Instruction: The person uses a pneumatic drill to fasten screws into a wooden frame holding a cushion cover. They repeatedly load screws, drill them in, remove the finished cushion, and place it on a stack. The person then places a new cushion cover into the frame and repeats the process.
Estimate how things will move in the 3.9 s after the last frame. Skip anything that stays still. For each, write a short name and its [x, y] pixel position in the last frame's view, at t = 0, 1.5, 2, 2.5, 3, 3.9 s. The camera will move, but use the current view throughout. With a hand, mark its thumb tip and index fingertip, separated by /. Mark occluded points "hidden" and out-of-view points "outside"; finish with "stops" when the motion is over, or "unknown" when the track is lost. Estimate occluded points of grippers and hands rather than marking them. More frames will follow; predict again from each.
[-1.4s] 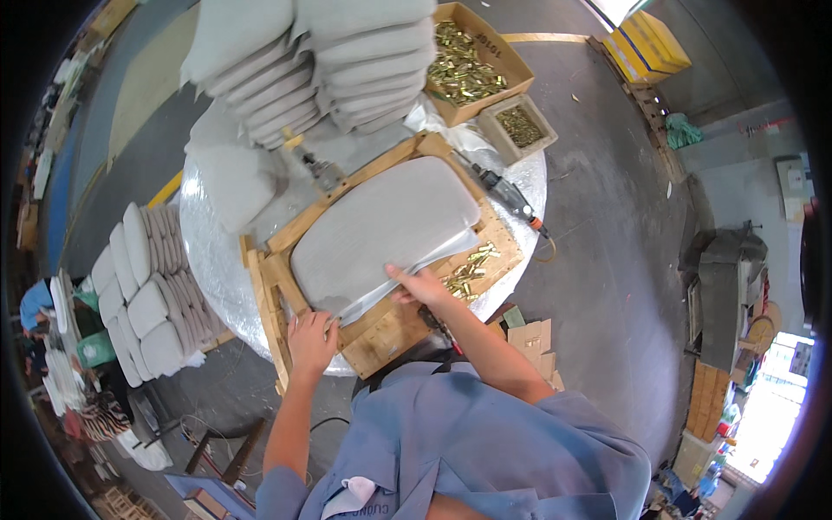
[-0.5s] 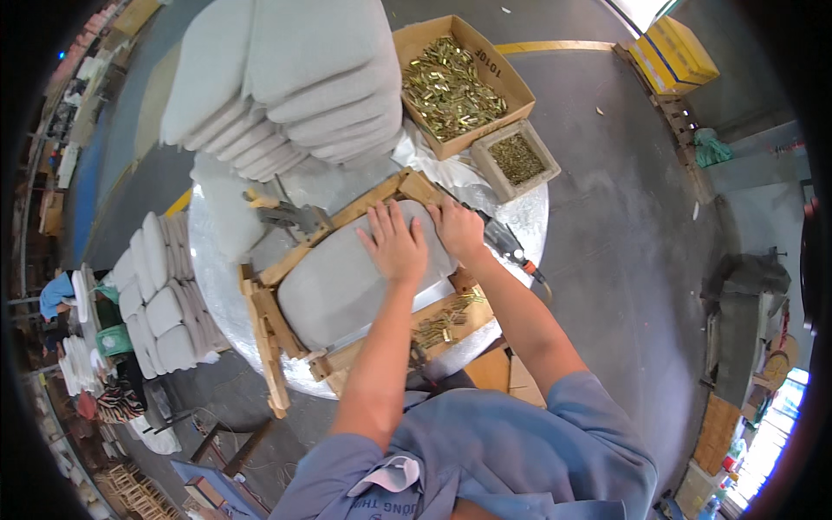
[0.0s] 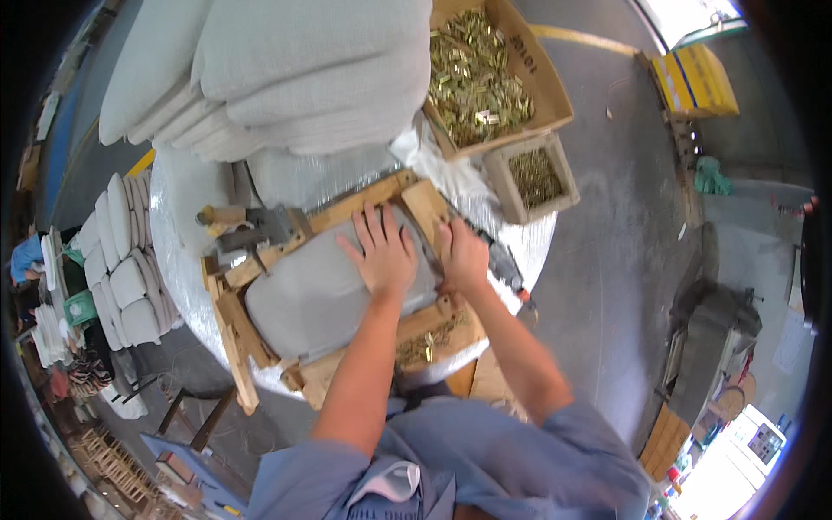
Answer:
small red and black toggle clamp: [394, 368] [394, 368] [392, 355] [390, 342] [396, 345] [384, 359]
wooden jig flap with green pads: [247, 331] [253, 308] [250, 302] [253, 303] [256, 305] [249, 318]
left hand: [403, 226]/[383, 201] [285, 263]/[265, 239] [268, 246]/[257, 227] [277, 275]/[272, 247] [282, 281]/[275, 253] [288, 328]/[280, 301]
right hand: [441, 225]/[450, 232] [404, 255]/[429, 220] [396, 358]/[423, 347] [381, 371]/[408, 366] [388, 382]/[413, 368] [373, 361]/[382, 361]

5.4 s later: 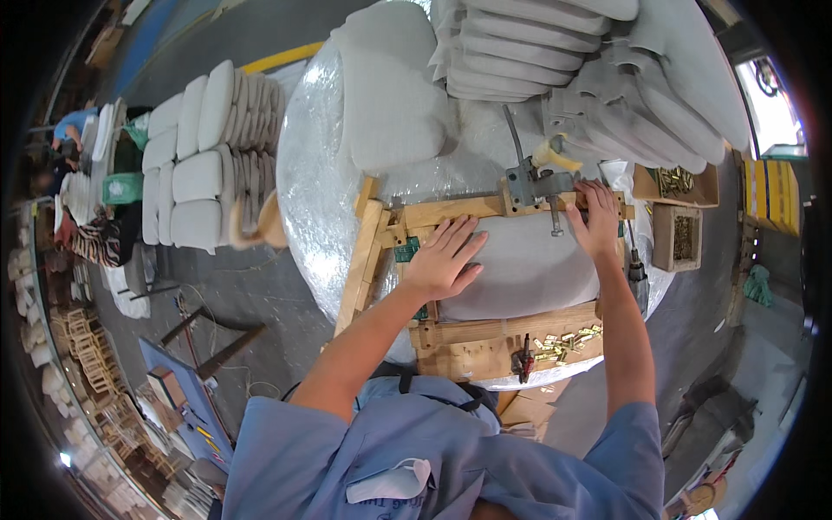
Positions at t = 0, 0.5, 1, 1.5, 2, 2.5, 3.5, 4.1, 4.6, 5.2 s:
curved wooden rail with holes: [360, 266] [360, 266] [358, 283] [352, 293] [485, 252] [473, 253] [518, 238] [485, 241] [491, 242] [501, 235]
large toggle clamp with yellow handle: [543, 182] [543, 182] [530, 182] [529, 187] [528, 188] [530, 188] [539, 179] [548, 178] [563, 177] [544, 176]
left hand: [479, 268]/[485, 236] [479, 261]/[484, 233] [422, 290]/[408, 264] [350, 299]/[359, 287] [540, 242]/[512, 229] [564, 292]/[547, 263] [506, 251]/[508, 230] [502, 248]/[504, 236] [507, 245]/[510, 231] [506, 248]/[508, 223]
right hand: [571, 205]/[581, 186] [606, 113]/[577, 105] [535, 101]/[547, 101] [534, 101]/[544, 101] [535, 101]/[551, 99] [535, 99]/[553, 102] [537, 88]/[551, 93] [507, 71]/[517, 79] [514, 95]/[530, 109] [499, 93]/[517, 100]

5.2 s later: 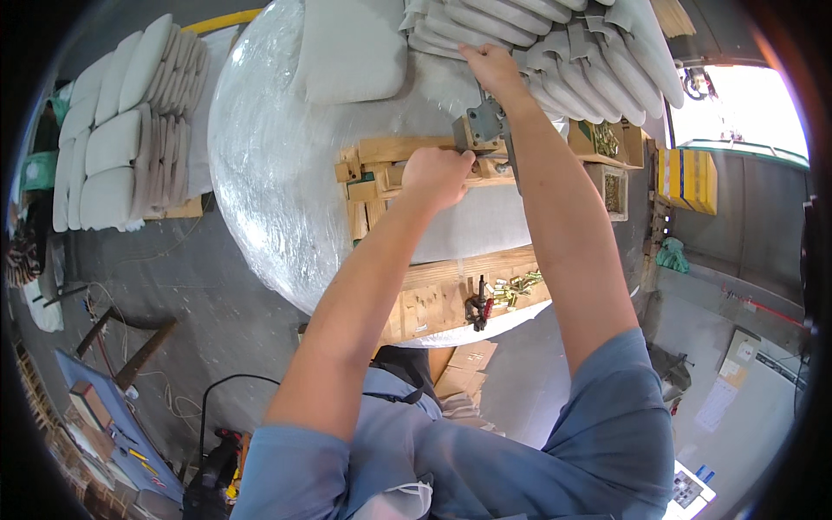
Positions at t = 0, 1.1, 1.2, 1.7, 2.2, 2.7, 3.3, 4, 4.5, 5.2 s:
left hand: [460, 186]/[461, 162] [466, 190]/[465, 169] [465, 188]/[464, 168] [462, 178]/[467, 166] [457, 175]/[462, 167] [456, 182]/[459, 170] [437, 182]/[418, 153] [334, 203]/[318, 215] [358, 229]/[323, 219] [506, 292]/[501, 273]
right hand: [461, 46]/[473, 56] [475, 44]/[480, 48] [475, 46]/[480, 50] [487, 28]/[493, 37] [481, 50]/[481, 51] [469, 65]/[469, 68] [503, 76]/[502, 71] [554, 177]/[549, 180] [555, 230]/[562, 224] [527, 267]/[529, 264]

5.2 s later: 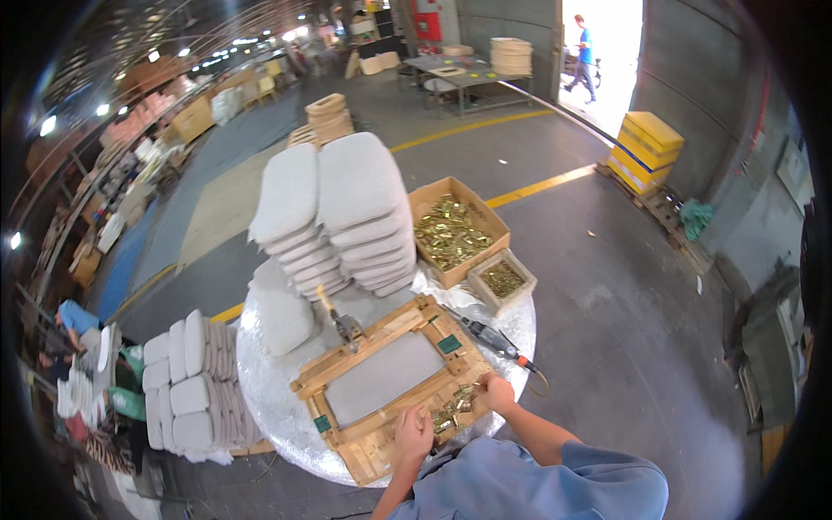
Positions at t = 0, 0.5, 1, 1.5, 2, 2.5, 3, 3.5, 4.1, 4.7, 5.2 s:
small brass bracket: hidden [431, 400] [379, 406] [327, 397] stops
small brass bracket: hidden hidden [458, 398] [446, 376] [432, 362] [431, 348] [429, 335] stops
left hand: [427, 417]/[417, 406] [428, 397]/[432, 397] [373, 406]/[375, 403] [326, 400]/[323, 397] [328, 401]/[326, 408] stops
right hand: [479, 388]/[482, 384] [434, 401]/[438, 400] [457, 402]/[457, 399] [446, 381]/[445, 376] [433, 366]/[431, 359] [438, 347]/[432, 343] [432, 341]/[431, 331] stops

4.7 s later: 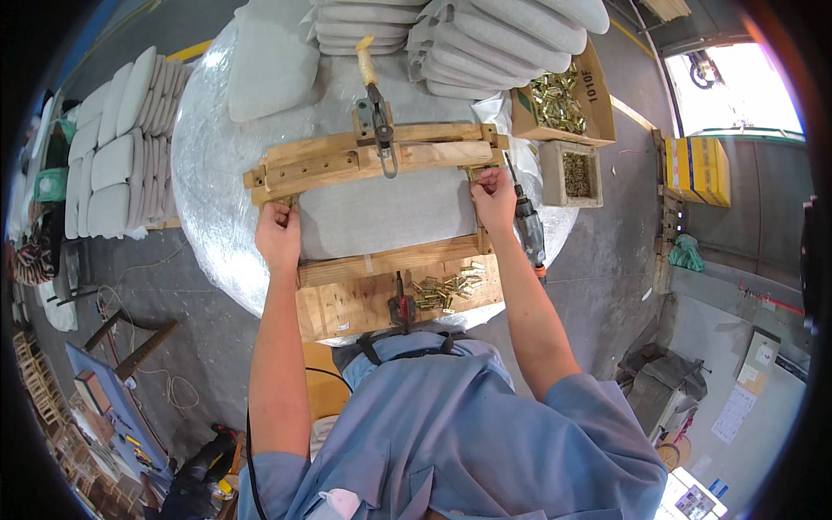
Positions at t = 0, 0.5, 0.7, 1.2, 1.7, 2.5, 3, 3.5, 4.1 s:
pneumatic drill: [529, 230] [529, 230] [529, 230] [529, 230] [529, 230] [529, 230] [529, 230] [521, 223] [498, 310]
left hand: [293, 209]/[287, 213] [294, 209]/[286, 214] [294, 210]/[287, 215] [255, 207]/[255, 205] [228, 177]/[253, 162] [282, 211]/[262, 210] [265, 204]/[253, 205] [120, 294]/[122, 299] [406, 321]/[407, 310]
right hand: [473, 182]/[482, 177] [470, 179]/[480, 177] [468, 178]/[479, 176] [474, 173]/[480, 176] [480, 177]/[482, 183] [470, 178]/[478, 178] [470, 176]/[473, 176] [510, 241]/[532, 221] [482, 328]/[505, 294]

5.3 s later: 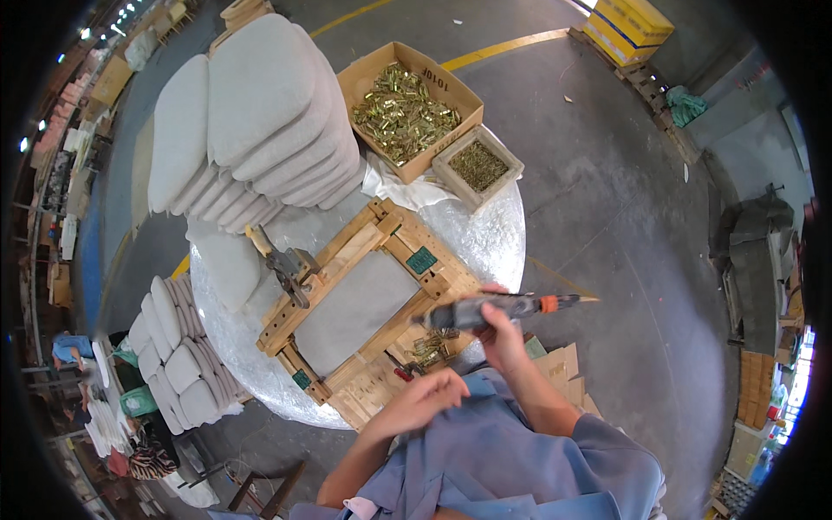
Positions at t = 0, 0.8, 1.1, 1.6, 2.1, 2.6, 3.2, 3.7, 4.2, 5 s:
pneumatic drill: [484, 311] [521, 205] [533, 208] [536, 276] [493, 374] [484, 378] [450, 387] [451, 385] [456, 376] [453, 341]
left hand: [454, 389]/[468, 393] outside outside [339, 308]/[382, 313] [366, 346]/[377, 363] [339, 385]/[353, 383] [349, 384]/[376, 363] [368, 379]/[381, 376] [369, 379]/[377, 377] [355, 378]/[360, 375]
right hand: [486, 305]/[485, 286] [507, 191]/[530, 184] [522, 196]/[542, 189] [536, 272]/[549, 245] [479, 376]/[486, 335] [471, 379]/[480, 342] [441, 388]/[446, 353] [441, 389]/[446, 354] [447, 378]/[453, 343] [460, 329]/[458, 312]

